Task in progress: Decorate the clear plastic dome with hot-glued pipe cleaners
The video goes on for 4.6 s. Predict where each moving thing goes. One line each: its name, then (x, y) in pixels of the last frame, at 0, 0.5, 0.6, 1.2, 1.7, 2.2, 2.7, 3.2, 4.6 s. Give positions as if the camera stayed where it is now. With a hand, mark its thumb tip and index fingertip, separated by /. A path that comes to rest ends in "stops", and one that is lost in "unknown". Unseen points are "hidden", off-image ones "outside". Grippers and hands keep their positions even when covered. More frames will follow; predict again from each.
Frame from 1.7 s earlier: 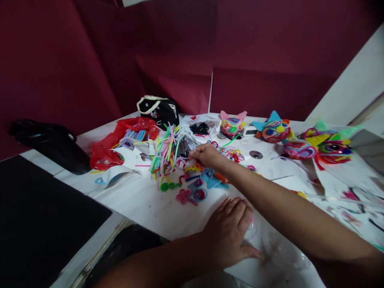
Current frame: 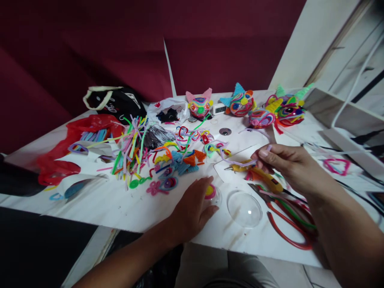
lilac pipe cleaner: (243, 164) (239, 162) (236, 155) (250, 150) (258, 153) (254, 185) (249, 226) hidden (212, 218)
clear dome with yellow and pink spiral: (212, 196) (208, 197) (208, 196) (206, 190) (205, 190) (205, 189) (205, 187) (205, 184) (206, 182)
yellow hot glue gun: (257, 171) (257, 171) (257, 171) (257, 171) (257, 171) (257, 171) (257, 171) (257, 171) (252, 166)
left hand: (215, 209)/(213, 180) (213, 213)/(205, 179) (211, 212)/(205, 178) (205, 206)/(206, 169) (211, 210)/(207, 169) (206, 185)/(215, 174) (210, 206)/(209, 171) (206, 200)/(209, 168) (205, 196)/(208, 167)
right hand: (257, 153)/(256, 164) (258, 153)/(258, 165) (262, 150)/(260, 160) (289, 134)/(279, 138) (280, 136)/(273, 142) (257, 152)/(252, 158) (247, 180)/(238, 183) unknown

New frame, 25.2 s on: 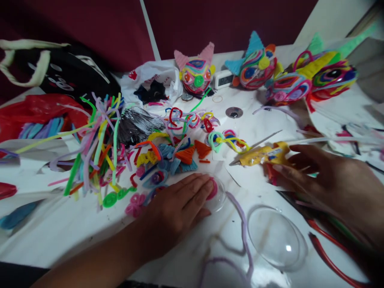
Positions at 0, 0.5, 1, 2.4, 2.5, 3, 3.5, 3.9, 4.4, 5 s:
lilac pipe cleaner: (247, 277) (247, 279) (223, 258) (226, 258) (226, 259) (216, 263) (205, 261) (205, 254) (226, 250) (224, 251)
clear dome with yellow and pink spiral: (213, 193) (213, 195) (214, 194) (212, 198) (212, 199) (211, 199) (210, 200) (210, 200) (215, 198) (216, 195)
left hand: (208, 210)/(215, 187) (210, 212)/(215, 188) (204, 203)/(215, 187) (208, 201)/(216, 180) (209, 201)/(217, 183) (209, 201)/(217, 185) (210, 200)/(217, 185) (211, 201)/(218, 188) (220, 198)/(221, 189) (222, 196)/(218, 190)
right hand: (280, 164)/(288, 158) (237, 197)/(238, 209) (232, 190)/(227, 194) (225, 189)/(224, 203) (224, 190)/(224, 203) (229, 198)/(220, 197) (226, 207)/(220, 204) (227, 208)/(220, 203) (236, 198)/(223, 193) (232, 202)/(231, 204)

